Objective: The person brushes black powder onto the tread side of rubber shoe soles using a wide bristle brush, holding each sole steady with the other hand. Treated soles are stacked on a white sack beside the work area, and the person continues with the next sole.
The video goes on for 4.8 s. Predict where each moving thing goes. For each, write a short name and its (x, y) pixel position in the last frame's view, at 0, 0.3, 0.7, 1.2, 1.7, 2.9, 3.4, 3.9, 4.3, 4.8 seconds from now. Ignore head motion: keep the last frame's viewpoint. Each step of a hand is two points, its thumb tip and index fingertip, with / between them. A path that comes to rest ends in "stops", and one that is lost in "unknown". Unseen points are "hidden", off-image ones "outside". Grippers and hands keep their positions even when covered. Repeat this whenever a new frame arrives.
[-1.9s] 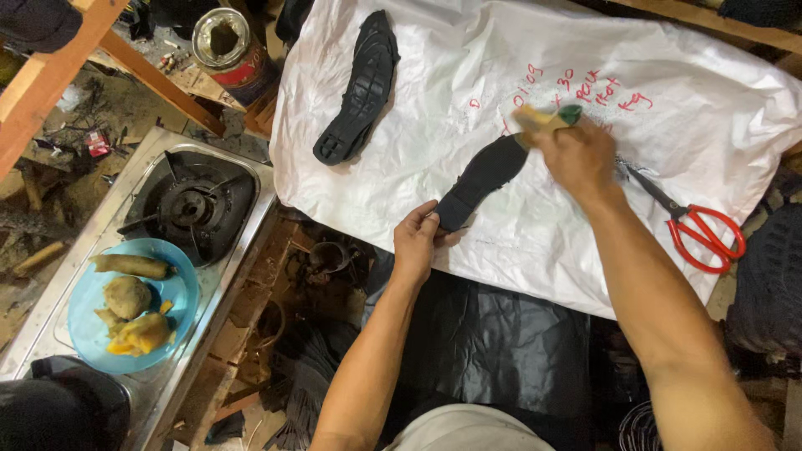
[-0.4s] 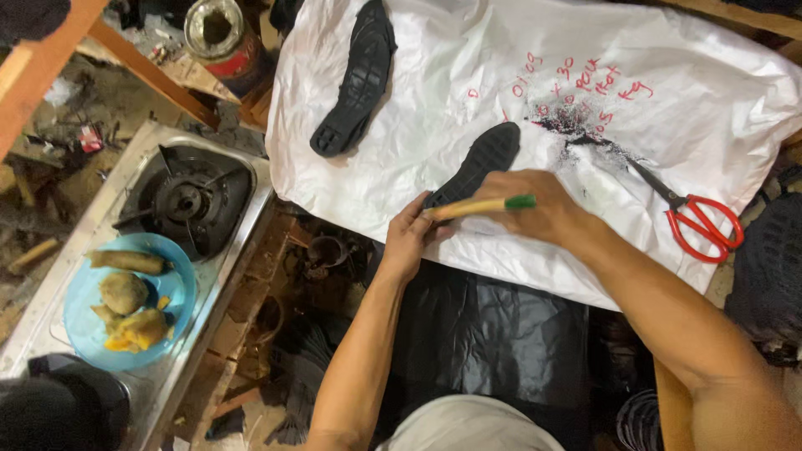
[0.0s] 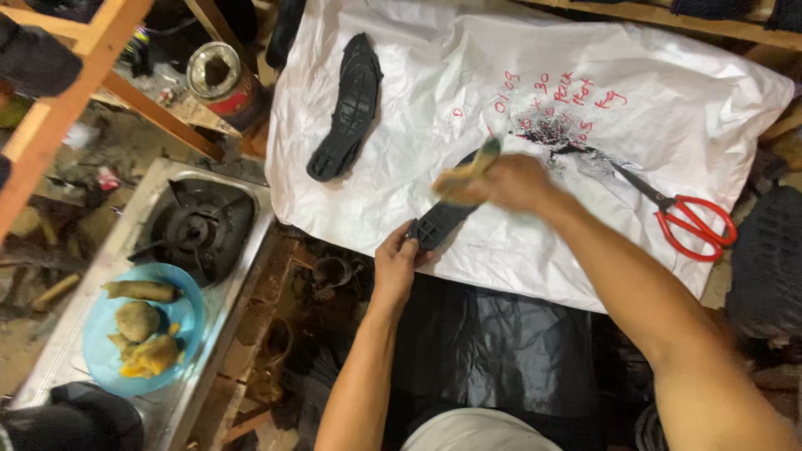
wide wooden brush with green tip: (471, 174) (518, 131) (521, 205) (499, 215) (501, 220) (551, 195) (579, 159) (517, 136) (494, 174) (490, 178)
black rubber shoe sole: (449, 210) (447, 207) (430, 217) (796, 259) (748, 257) (771, 250) stops
black rubber shoe sole: (352, 109) (352, 109) (352, 109) (352, 109) (352, 109) (355, 103) (460, 189) (458, 199) (461, 199) (470, 193)
left hand: (414, 241)/(418, 222) (403, 250)/(405, 231) (395, 256)/(388, 208) (720, 291)/(740, 232) (738, 315)/(723, 281) (346, 167)/(324, 140) (456, 228)/(444, 203) (426, 238)/(421, 221) (432, 237)/(430, 215) (440, 230)/(433, 207)
right hand: (471, 190)/(480, 179) (502, 149)/(528, 156) (506, 215)/(508, 208) (484, 221)/(488, 230) (485, 229)/(487, 229) (530, 205)/(532, 213) (552, 169)/(558, 175) (498, 160)/(510, 152) (477, 189)/(479, 176) (481, 206)/(482, 190)

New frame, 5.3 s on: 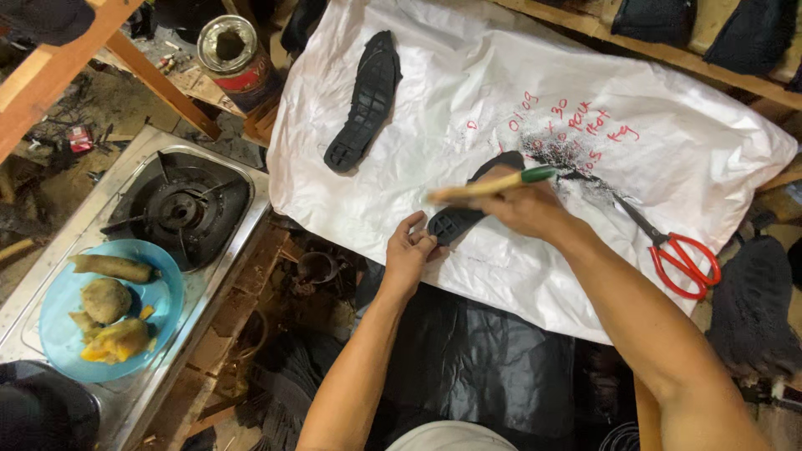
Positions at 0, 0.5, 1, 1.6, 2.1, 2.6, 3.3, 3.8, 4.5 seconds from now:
wide wooden brush with green tip: (489, 187) (504, 173) (491, 178) (491, 187) (550, 160) (476, 199) (523, 149) (524, 148) (507, 163)
black rubber shoe sole: (471, 205) (469, 206) (470, 205) (473, 208) (476, 202) (480, 183) (465, 203) (467, 201) (463, 214)
left hand: (433, 239)/(424, 214) (432, 234)/(427, 212) (434, 236)/(427, 214) (438, 237)/(430, 216) (448, 245)/(454, 218) (433, 232)/(444, 225) (421, 236)/(427, 227) (434, 249)/(436, 215) (417, 237)/(417, 218)
right hand: (490, 195)/(500, 184) (485, 202)/(496, 196) (499, 180)/(514, 177) (481, 207)/(493, 196) (533, 177)/(546, 174) (472, 223)/(483, 219) (507, 164)/(520, 166) (513, 162)/(525, 158) (491, 181)/(501, 175)

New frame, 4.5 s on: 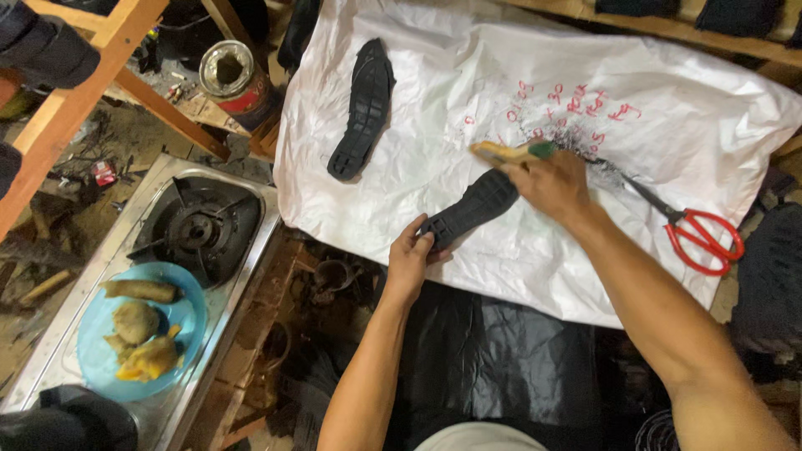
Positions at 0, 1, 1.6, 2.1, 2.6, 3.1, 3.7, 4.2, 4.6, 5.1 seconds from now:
wide wooden brush with green tip: (511, 154) (519, 148) (524, 153) (553, 148) (494, 178) (530, 139) (546, 213) (506, 211) (502, 216) (537, 223)
black rubber shoe sole: (471, 209) (467, 205) (465, 208) (488, 197) (455, 216) (452, 203) (626, 218) (788, 284) (770, 272) (782, 274)
left hand: (428, 236)/(427, 218) (425, 245)/(422, 221) (423, 245)/(420, 222) (467, 240)/(452, 206) (434, 227)/(436, 219) (405, 236)/(410, 225) (613, 239)/(627, 200) (753, 363)/(797, 356) (747, 356)/(789, 322) (469, 196)/(460, 159)
right hand: (497, 173)/(507, 166) (503, 167)/(519, 164) (509, 176)/(532, 173) (540, 166)/(557, 177) (483, 199)/(484, 183) (513, 163)/(528, 165) (497, 215)/(502, 217) (491, 218)/(496, 224) (491, 225)/(497, 228) (519, 230)/(521, 233)

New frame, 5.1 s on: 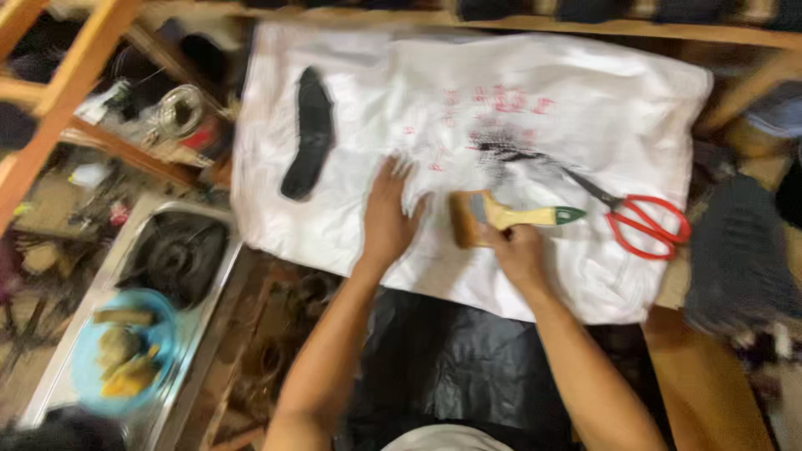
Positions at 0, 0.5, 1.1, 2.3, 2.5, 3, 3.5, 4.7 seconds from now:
wide wooden brush with green tip: (504, 218) (539, 198) (454, 202) (463, 187) (444, 216) (452, 199) (486, 147) (444, 234)
black rubber shoe sole: (311, 133) (344, 157) (430, 218) (435, 210) (442, 197) (441, 206) (438, 215) (440, 199)
left hand: (426, 200)/(410, 165) (346, 195)/(336, 182) (396, 249)/(388, 229) (408, 246)/(404, 229) (414, 245)/(408, 228) (416, 249)/(405, 229) (409, 255)/(403, 238) (413, 248)/(405, 235)
right hand: (485, 227)/(491, 230) (514, 207)/(516, 212) (460, 204)/(456, 195) (452, 219)/(458, 206) (450, 225)/(453, 217) (449, 211)/(454, 205) (475, 170)/(490, 166) (468, 229)/(452, 222)

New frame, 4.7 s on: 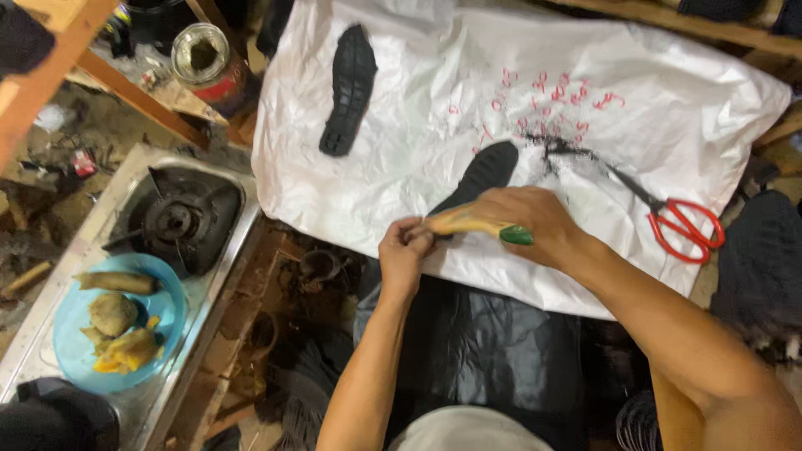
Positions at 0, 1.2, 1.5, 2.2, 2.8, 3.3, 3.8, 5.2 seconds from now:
wide wooden brush with green tip: (474, 222) (558, 123) (450, 191) (493, 143) (558, 118) (504, 181) (489, 174) (520, 121)
black rubber shoe sole: (474, 185) (468, 186) (458, 171) (450, 194) (452, 175) (466, 220) (456, 200) (457, 190)
right hand: (498, 219)/(485, 211) (539, 139)/(552, 136) (455, 193)/(467, 186) (491, 150)/(502, 140) (541, 135)/(554, 132) (502, 195)/(510, 184) (477, 197)/(487, 191) (510, 138)/(521, 129)

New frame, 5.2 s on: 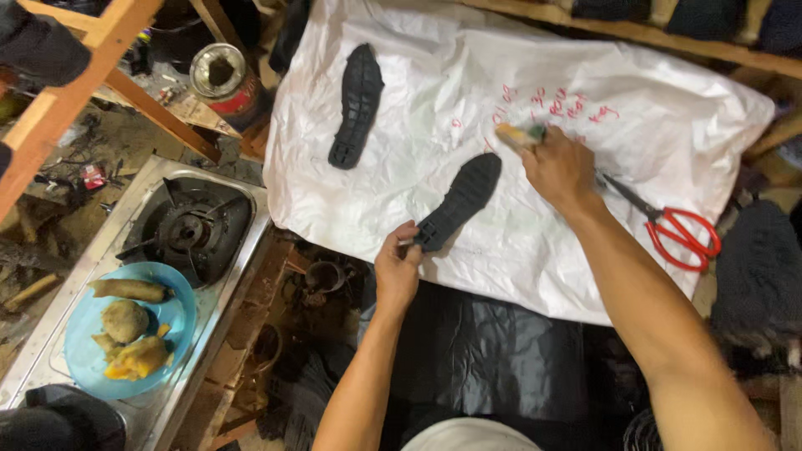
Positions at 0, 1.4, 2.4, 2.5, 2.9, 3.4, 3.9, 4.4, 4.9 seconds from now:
wide wooden brush with green tip: (520, 137) (521, 211) (504, 217) (505, 219) (529, 221) (553, 219) (526, 187) (491, 205) (496, 201)
black rubber shoe sole: (460, 203) (524, 190) (738, 264) (748, 265) (759, 269) stops
black rubber shoe sole: (357, 106) (357, 106) (357, 106) (357, 106) (357, 106) (376, 114) (468, 221) (469, 220) (473, 210)
left hand: (421, 244)/(419, 226) (515, 225)/(522, 189) (778, 350)/(785, 317) (781, 354)/(795, 315) (432, 161)/(423, 132) (367, 166)/(355, 158) (430, 255)/(419, 236) (428, 254)/(425, 236) (432, 251)/(426, 231)
right hand: (510, 153)/(521, 145) (502, 223)/(510, 227) (491, 229)/(505, 243) (492, 229)/(505, 240) (515, 233)/(521, 233) (535, 225)/(535, 227) (507, 201)/(514, 196) (497, 211)/(497, 207) (495, 214)/(499, 211)

